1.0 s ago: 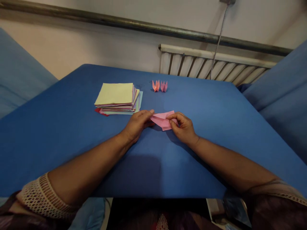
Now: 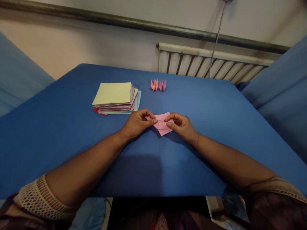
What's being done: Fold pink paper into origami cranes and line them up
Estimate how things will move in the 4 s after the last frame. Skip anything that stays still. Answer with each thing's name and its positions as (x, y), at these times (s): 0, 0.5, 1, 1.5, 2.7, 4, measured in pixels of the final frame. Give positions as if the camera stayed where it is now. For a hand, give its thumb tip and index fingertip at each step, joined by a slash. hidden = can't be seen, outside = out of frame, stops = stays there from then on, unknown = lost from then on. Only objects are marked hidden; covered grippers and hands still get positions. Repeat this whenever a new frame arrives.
pink folded origami paper: (162, 123) (163, 117) (158, 116) (156, 117) (162, 134) (161, 134)
left hand: (160, 121)/(154, 119) (165, 122)/(164, 118) (157, 113)/(154, 116) (161, 118)/(155, 119) (164, 134)/(165, 132) (165, 135)/(160, 134)
right hand: (166, 123)/(166, 122) (165, 119)/(169, 117) (164, 123)/(159, 121) (162, 128)/(157, 126) (174, 137)/(169, 132) (173, 150)/(167, 139)

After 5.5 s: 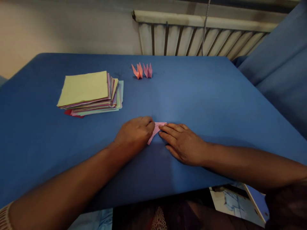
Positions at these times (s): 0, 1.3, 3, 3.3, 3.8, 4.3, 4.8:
pink folded origami paper: (154, 130) (156, 129) (146, 133) (146, 134) (148, 134) (149, 133) (150, 122)
left hand: (149, 129)/(151, 131) (150, 132)/(151, 133) (120, 137)/(114, 140) (139, 132)/(136, 130) (143, 131)/(140, 129) (143, 133)/(144, 123) (140, 115)/(138, 108)
right hand: (167, 146)/(158, 134) (169, 141)/(164, 131) (157, 152)/(152, 131) (158, 152)/(152, 132) (155, 140)/(152, 132) (153, 132)/(150, 120) (149, 119)/(156, 123)

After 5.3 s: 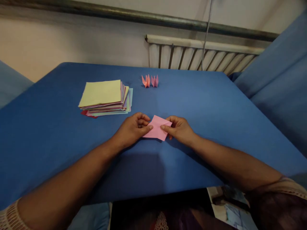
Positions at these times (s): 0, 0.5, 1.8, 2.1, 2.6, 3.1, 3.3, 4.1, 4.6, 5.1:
left hand: (155, 127)/(149, 122) (150, 129)/(148, 126) (157, 131)/(153, 134) (156, 131)/(153, 134) (156, 131)/(153, 134) (156, 131)/(152, 134) (156, 131)/(152, 133) (155, 129)/(153, 132) (157, 130)/(156, 133) unknown
right hand: (159, 127)/(162, 128) (166, 132)/(159, 127) (173, 142)/(162, 131) (171, 143)/(161, 132) (171, 143)/(161, 132) (172, 142)/(167, 126) (172, 142)/(166, 127) (169, 142)/(163, 128) (163, 145)/(160, 127) (162, 143)/(165, 122)

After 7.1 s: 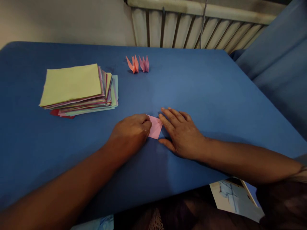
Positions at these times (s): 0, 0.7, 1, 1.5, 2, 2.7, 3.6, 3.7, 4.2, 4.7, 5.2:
pink folded origami paper: (154, 127) (150, 128) (152, 128) (152, 124) (147, 123) (149, 126) (155, 121) stops
left hand: (149, 127)/(149, 130) (139, 140)/(141, 133) (147, 140)/(150, 133) (145, 135)/(145, 135) (145, 122)/(143, 124) (149, 125)/(146, 117) (152, 134)/(151, 130) (151, 132)/(151, 128) (151, 126)/(150, 129) (149, 126)/(146, 129) (149, 125)/(146, 128)
right hand: (160, 139)/(160, 117) (157, 144)/(158, 122) (157, 142)/(157, 124) (157, 142)/(156, 126) (152, 118)/(157, 122) (156, 125)/(157, 121) (164, 130)/(160, 126) (163, 130)/(160, 126) (164, 124)/(165, 126) (165, 123)/(167, 126) (166, 123)/(164, 124)

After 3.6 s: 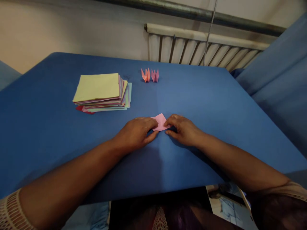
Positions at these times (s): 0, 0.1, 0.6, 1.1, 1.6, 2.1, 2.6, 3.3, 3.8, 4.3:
pink folded origami paper: (160, 123) (160, 123) (160, 122) (160, 122) (159, 122) (160, 122) (160, 121) (160, 124) (163, 128) (163, 127)
left hand: (156, 133)/(156, 130) (156, 131)/(156, 129) (156, 126)/(154, 130) (155, 126)/(151, 129) (155, 126)/(151, 128) (155, 133)/(159, 131) (154, 128)/(155, 128) (158, 127)/(160, 125) (158, 132)/(159, 133) (161, 137)/(158, 138)
right hand: (167, 132)/(164, 128) (167, 131)/(164, 128) (168, 126)/(168, 128) (168, 126)/(170, 128) (170, 125)/(168, 126) (173, 135)/(163, 129) (165, 121)/(160, 122) (171, 127)/(163, 127) (169, 133)/(165, 135) (168, 131)/(169, 131)

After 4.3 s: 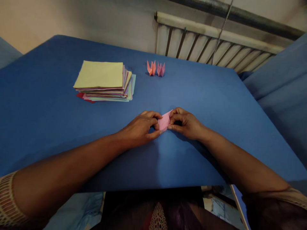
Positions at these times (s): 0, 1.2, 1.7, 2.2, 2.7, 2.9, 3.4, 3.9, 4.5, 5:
pink folded origami paper: (164, 123) (164, 122) (164, 123) (164, 129) (162, 131) stops
left hand: (161, 133)/(158, 133) (160, 131)/(164, 131) (155, 125)/(158, 126) (157, 128)/(159, 124) (158, 134)/(159, 131) (156, 134)/(157, 133) (162, 136)/(157, 132) (158, 129)/(156, 132) (158, 132)/(162, 130) (154, 144)/(157, 133)
right hand: (169, 128)/(170, 128) (167, 123)/(163, 113) (168, 125)/(169, 122) (168, 126)/(160, 127) (164, 137)/(158, 127) (165, 138)/(159, 128) (164, 133)/(163, 130) (165, 126)/(167, 129) (167, 130)/(162, 129) (170, 136)/(163, 130)

